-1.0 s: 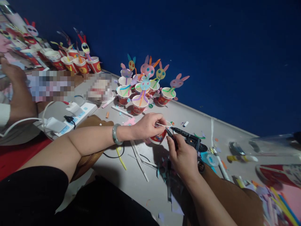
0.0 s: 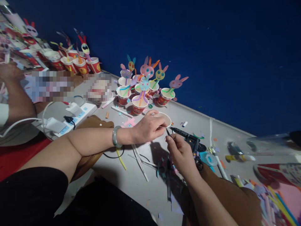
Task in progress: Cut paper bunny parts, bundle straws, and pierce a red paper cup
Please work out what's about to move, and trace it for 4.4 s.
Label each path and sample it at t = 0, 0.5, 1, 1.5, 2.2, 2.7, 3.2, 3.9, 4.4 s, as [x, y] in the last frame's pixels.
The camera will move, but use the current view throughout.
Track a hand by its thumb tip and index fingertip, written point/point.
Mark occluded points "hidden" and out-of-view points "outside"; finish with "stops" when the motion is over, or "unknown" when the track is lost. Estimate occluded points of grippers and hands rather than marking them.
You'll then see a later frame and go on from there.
scissors: [170, 136] [170, 136] [177, 132] [176, 136] stops
left hand: [164, 127]/[163, 129] [165, 128]/[163, 130] [170, 132]/[170, 110] [170, 141]/[173, 112] [171, 137]/[171, 113] [169, 138]/[171, 112] [171, 139]/[172, 114] stops
right hand: [167, 136]/[167, 144] [166, 136]/[168, 142] [174, 135]/[173, 138] [172, 138]/[172, 139] [172, 137]/[171, 139] [172, 137]/[173, 137] [173, 136]/[171, 143] [170, 137]/[171, 140] [172, 137]/[170, 143]

